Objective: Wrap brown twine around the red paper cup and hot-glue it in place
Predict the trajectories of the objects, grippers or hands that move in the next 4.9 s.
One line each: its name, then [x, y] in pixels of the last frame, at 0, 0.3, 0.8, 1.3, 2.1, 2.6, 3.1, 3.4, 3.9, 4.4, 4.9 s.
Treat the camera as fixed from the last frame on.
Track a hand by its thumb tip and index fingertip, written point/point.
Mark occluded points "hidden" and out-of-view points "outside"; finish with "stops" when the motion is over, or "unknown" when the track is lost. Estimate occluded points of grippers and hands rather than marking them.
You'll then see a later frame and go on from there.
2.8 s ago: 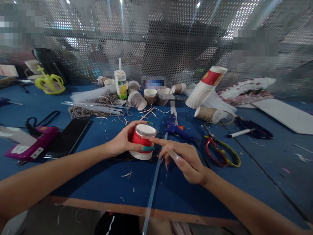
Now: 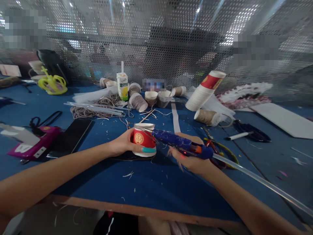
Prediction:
red paper cup with twine: [145, 140] [145, 141] [145, 142] [145, 140] [144, 138] [144, 138] [143, 135] [142, 134] [143, 138] stops
blue hot glue gun: [182, 144] [181, 144] [183, 145] [185, 145] [187, 143] [187, 141] [182, 126] [175, 129] [170, 129] stops
left hand: [146, 151]/[152, 135] [146, 153]/[152, 133] [146, 153]/[153, 134] [144, 153]/[152, 132] [144, 151]/[151, 131] [143, 150]/[152, 131] [145, 145]/[144, 124] [145, 142]/[140, 124] [142, 139]/[144, 125] [144, 138]/[147, 125] [144, 137]/[149, 126]
right hand: [170, 145]/[174, 151] [171, 146]/[176, 152] [172, 147]/[177, 153] [173, 145]/[180, 154] [176, 144]/[182, 155] [177, 142]/[185, 151] [174, 127]/[185, 131] [172, 135]/[181, 123] [169, 163]/[161, 161] [169, 155]/[163, 154] [169, 153]/[164, 154]

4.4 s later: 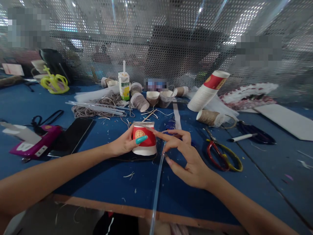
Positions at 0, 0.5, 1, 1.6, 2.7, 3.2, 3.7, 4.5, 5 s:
red paper cup with twine: [144, 138] [145, 140] [146, 142] [146, 142] [144, 139] [145, 140] [143, 142] [141, 134] [141, 128]
blue hot glue gun: [172, 129] [172, 129] [172, 129] [172, 129] [172, 129] [172, 129] [172, 129] [174, 132] [192, 121]
left hand: [146, 138]/[149, 126] [146, 137]/[151, 126] [148, 150]/[150, 130] [145, 149]/[153, 133] [138, 144]/[151, 132] [136, 142]/[152, 131] [133, 142]/[152, 133] [140, 140]/[149, 126] [136, 129]/[146, 125]
right hand: [171, 156]/[165, 156] [170, 154]/[166, 155] [170, 159]/[163, 158] [172, 155]/[165, 158] [180, 138]/[180, 139] [172, 157]/[168, 154] [171, 156]/[167, 151] [175, 142]/[179, 131] [187, 128]/[188, 125]

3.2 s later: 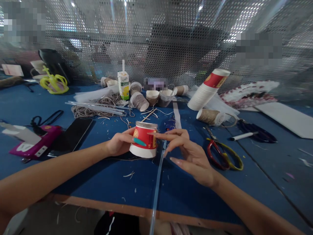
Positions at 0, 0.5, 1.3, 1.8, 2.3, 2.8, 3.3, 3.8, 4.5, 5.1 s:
red paper cup with twine: [145, 140] [143, 141] [140, 134] [141, 128] [144, 133] [145, 137] [145, 138] stops
blue hot glue gun: [171, 128] [171, 128] [174, 131] [191, 120] [189, 137] [185, 141] [185, 142] [186, 142] [187, 143] [188, 144]
left hand: [135, 141]/[152, 131] [132, 141]/[152, 133] [139, 139]/[149, 125] [135, 128]/[145, 124] [146, 135]/[149, 130] [147, 140]/[151, 131] [148, 142]/[152, 132] [149, 145]/[151, 133] [146, 147]/[151, 132] [144, 147]/[153, 130]
right hand: [172, 156]/[168, 153] [170, 155]/[167, 150] [175, 141]/[179, 130] [187, 127]/[188, 124] [171, 140]/[175, 147] [173, 141]/[176, 147] [174, 144]/[177, 149] [173, 143]/[178, 150] [174, 144]/[179, 153] [175, 143]/[180, 152]

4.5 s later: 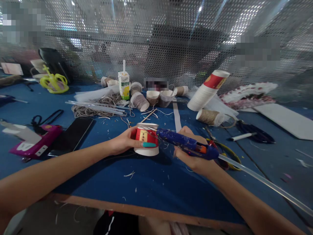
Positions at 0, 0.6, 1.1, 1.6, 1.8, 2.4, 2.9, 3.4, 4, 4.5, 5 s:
blue hot glue gun: [187, 143] [189, 144] [190, 142] [190, 140] [189, 140] [183, 127] stops
left hand: [147, 147]/[152, 132] [145, 147]/[154, 130] [142, 144]/[153, 133] [138, 142]/[153, 131] [137, 142]/[153, 130] [145, 140]/[147, 125] [146, 138]/[146, 126] [146, 142]/[148, 126] [146, 144]/[149, 127] [149, 149]/[149, 129] [145, 144]/[152, 129]
right hand: [175, 144]/[180, 153] [176, 144]/[181, 153] [178, 145]/[184, 151] [178, 144]/[185, 153] [177, 143]/[186, 152] [172, 129]/[188, 129] [179, 138]/[179, 124] [170, 160]/[166, 157] [178, 149]/[178, 151] [170, 158]/[166, 155] [173, 159]/[166, 162]

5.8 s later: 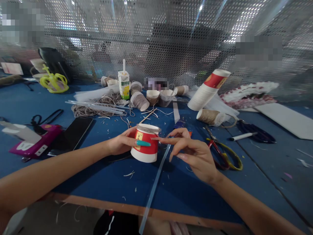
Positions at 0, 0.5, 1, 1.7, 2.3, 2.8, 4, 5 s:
red paper cup with twine: [146, 143] [142, 144] [144, 140] [144, 134] [141, 129] [142, 133] [144, 136] [145, 136]
blue hot glue gun: [182, 128] [182, 128] [182, 128] [177, 132] [205, 111] [192, 131] [185, 141] [189, 140]
left hand: [140, 145]/[155, 130] [140, 152]/[154, 136] [138, 142]/[153, 132] [142, 141]/[151, 129] [140, 135]/[146, 122] [142, 137]/[149, 126] [149, 145]/[150, 131] [145, 143]/[152, 130]
right hand: [174, 152]/[172, 157] [172, 155]/[168, 160] [185, 135]/[182, 136] [176, 140]/[183, 133] [190, 116]/[194, 120] [172, 139]/[176, 142] [169, 143]/[175, 154] [171, 145]/[176, 154]

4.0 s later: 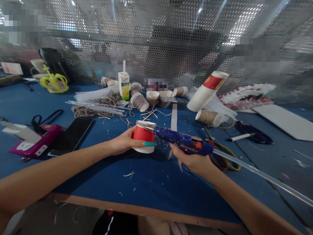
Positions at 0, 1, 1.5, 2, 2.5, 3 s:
left hand: [148, 145]/[150, 132] [145, 143]/[152, 131] [140, 140]/[150, 130] [141, 142]/[151, 131] [138, 139]/[150, 127] [138, 139]/[150, 129]
right hand: [168, 143]/[175, 154] [170, 145]/[175, 154] [170, 146]/[178, 158] [171, 144]/[178, 160] [174, 143]/[175, 156] [174, 143]/[179, 160]

